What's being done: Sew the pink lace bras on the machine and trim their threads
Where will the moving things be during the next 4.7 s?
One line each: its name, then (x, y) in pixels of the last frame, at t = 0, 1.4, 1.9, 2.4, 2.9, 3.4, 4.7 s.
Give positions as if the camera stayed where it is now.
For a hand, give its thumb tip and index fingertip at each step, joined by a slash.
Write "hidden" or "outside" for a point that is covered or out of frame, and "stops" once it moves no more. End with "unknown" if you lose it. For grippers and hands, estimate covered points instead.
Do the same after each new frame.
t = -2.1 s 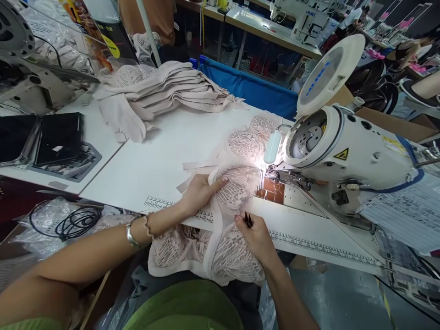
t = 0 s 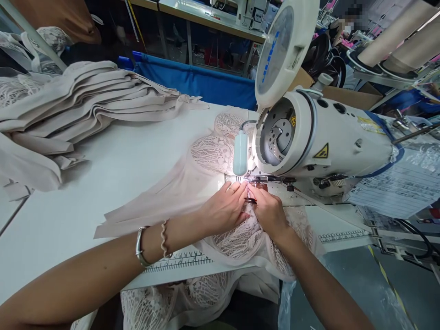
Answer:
pink lace bra: (251, 231) (245, 220) (244, 224) (247, 217) (247, 211) (248, 206) (248, 199)
orange-handled thread snips: (251, 201) (251, 195) (261, 229) (260, 207) (260, 202) (261, 198) (264, 200)
right hand: (255, 194)/(246, 185) (252, 187)/(247, 190) (256, 219)/(260, 228) (266, 206)/(248, 186) (263, 202)/(247, 186) (262, 194)/(245, 186) (273, 193)/(252, 188)

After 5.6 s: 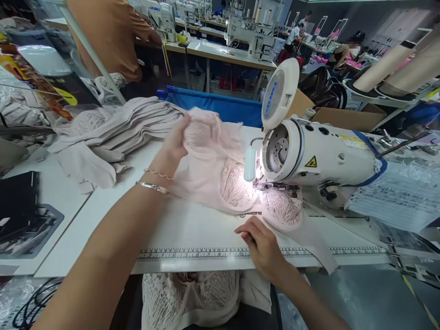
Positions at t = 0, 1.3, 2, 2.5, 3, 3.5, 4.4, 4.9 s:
pink lace bra: hidden (183, 285) outside hidden hidden hidden hidden hidden
orange-handled thread snips: (252, 239) (235, 241) outside (288, 284) (291, 294) outside (300, 320) (299, 318)
right hand: (244, 230)/(237, 234) (220, 245)/(226, 254) outside (277, 291)/(285, 300) (289, 314)/(287, 310) outside outside outside

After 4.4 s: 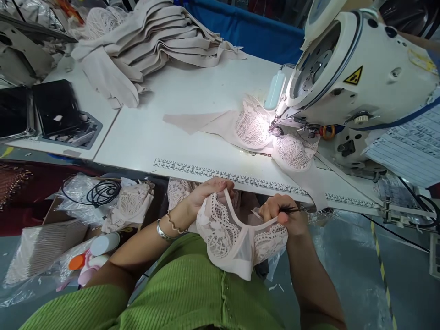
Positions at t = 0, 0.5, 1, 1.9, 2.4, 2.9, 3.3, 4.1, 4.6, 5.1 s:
pink lace bra: (241, 238) (240, 238) (241, 237) (276, 237) (239, 221) (214, 158) (267, 154) (265, 157) stops
orange-handled thread snips: (286, 213) (286, 211) (287, 212) (329, 211) (331, 221) (242, 250) (299, 201) stops
left hand: (231, 185)/(214, 196) (226, 182)/(212, 195) (225, 184)/(211, 194) (226, 262)/(241, 268) (185, 164)/(256, 173) (171, 138)/(248, 111) (178, 138)/(193, 116) (180, 137)/(203, 115) (180, 137)/(203, 121) (184, 138)/(203, 118)
right hand: (282, 221)/(279, 226) (282, 218)/(278, 224) (282, 218)/(278, 224) (328, 214)/(310, 221) (297, 213)/(307, 224) (236, 245)/(235, 234) (313, 188)/(337, 186) (324, 186)/(338, 190) (321, 184)/(336, 190) (321, 183)/(339, 192)

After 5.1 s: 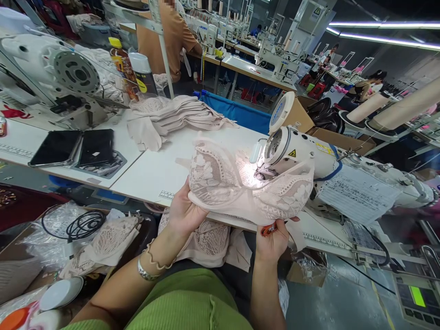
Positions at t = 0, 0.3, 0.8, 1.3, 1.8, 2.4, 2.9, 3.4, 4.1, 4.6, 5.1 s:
pink lace bra: (249, 194) (249, 194) (248, 194) (249, 194) (250, 194) (242, 200) (248, 195) (251, 190) (252, 190) (250, 188) (226, 198)
orange-handled thread snips: (274, 226) (273, 226) (273, 227) (276, 227) (275, 226) (258, 245) (275, 230) (280, 224) (278, 225) (277, 222) (259, 231)
left hand: (194, 177)/(208, 165) (193, 177)/(208, 165) (190, 176)/(206, 166) (185, 172)/(202, 160) (187, 172)/(203, 160) (189, 178)/(209, 167) (188, 175)/(206, 166) (186, 168)/(205, 157) (182, 165)/(202, 152) (185, 163)/(202, 151) (192, 193)/(200, 187)
right hand: (285, 214)/(297, 221) (284, 214)/(296, 219) (282, 212)/(294, 219) (287, 215)/(299, 225) (286, 213)/(294, 227) (267, 234)/(273, 245) (286, 222)/(294, 234) (287, 208)/(294, 227) (287, 210)/(296, 229) (285, 210)/(294, 226) (255, 219)/(257, 216)

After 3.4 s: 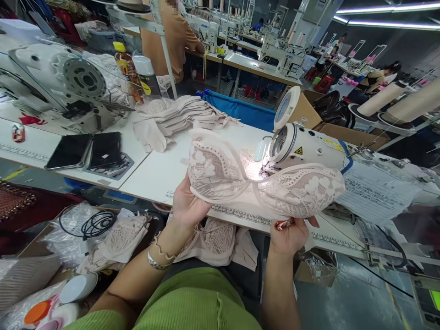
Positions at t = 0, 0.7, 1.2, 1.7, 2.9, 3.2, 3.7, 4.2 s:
pink lace bra: (256, 190) (257, 189) (255, 187) (231, 197) stops
orange-handled thread snips: (287, 224) (285, 225) (284, 222) (265, 231) (242, 210) stops
left hand: (191, 168)/(210, 156) (187, 165)/(206, 152) (189, 163)/(206, 151) (197, 193)/(205, 187) (215, 200)/(224, 193) stops
right hand: (294, 208)/(302, 227) (295, 210)/(304, 229) (292, 210)/(302, 226) (261, 219)/(263, 215) (247, 202)/(236, 190) (250, 201)/(238, 191) stops

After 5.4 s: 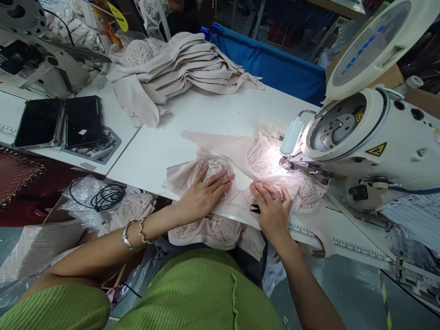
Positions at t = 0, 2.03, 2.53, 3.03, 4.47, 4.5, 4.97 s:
pink lace bra: (241, 195) (165, 211) outside (119, 223) hidden hidden hidden
orange-handled thread snips: (256, 209) hidden hidden (272, 239) (295, 185) (294, 186) (290, 185)
left hand: (221, 192)/(229, 186) (140, 199)/(156, 184) outside (133, 235)/(130, 229) (265, 171)/(274, 173) (265, 170)/(275, 172) (262, 161)/(272, 169)

